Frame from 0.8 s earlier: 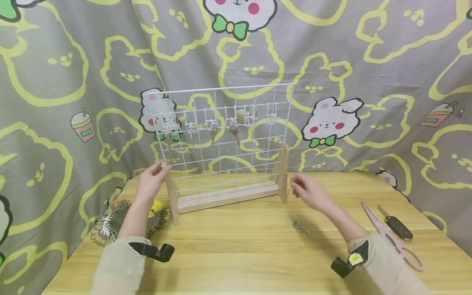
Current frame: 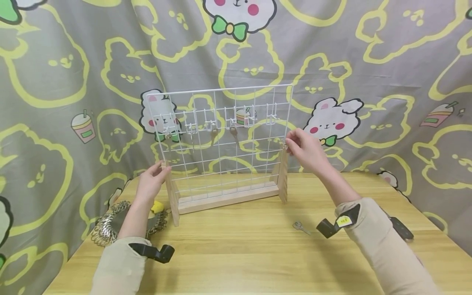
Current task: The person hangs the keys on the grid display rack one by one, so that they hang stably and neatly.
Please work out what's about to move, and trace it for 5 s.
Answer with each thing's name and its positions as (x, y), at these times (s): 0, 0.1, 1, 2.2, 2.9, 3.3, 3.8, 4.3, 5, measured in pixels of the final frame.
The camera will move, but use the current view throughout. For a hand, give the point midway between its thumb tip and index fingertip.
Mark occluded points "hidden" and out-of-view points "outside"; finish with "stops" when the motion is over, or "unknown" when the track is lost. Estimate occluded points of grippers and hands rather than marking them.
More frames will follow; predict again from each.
small brass-colored key: (286, 149) (282, 146) (260, 128) (250, 132) stops
right hand: (287, 141) (284, 138) (261, 118) (265, 134) (289, 177) (294, 203) (298, 221) (299, 227) (302, 221)

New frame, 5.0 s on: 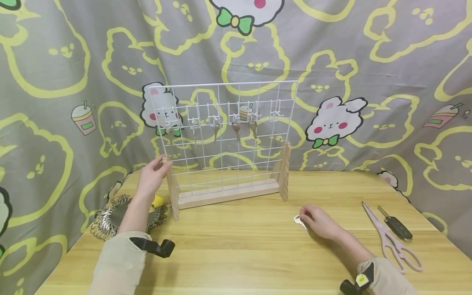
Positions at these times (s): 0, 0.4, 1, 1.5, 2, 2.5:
small silver key: (300, 221) (304, 218) (304, 192) (303, 163) (290, 135) (285, 125)
right hand: (303, 219) (305, 209) (307, 185) (304, 152) (294, 127) (287, 114)

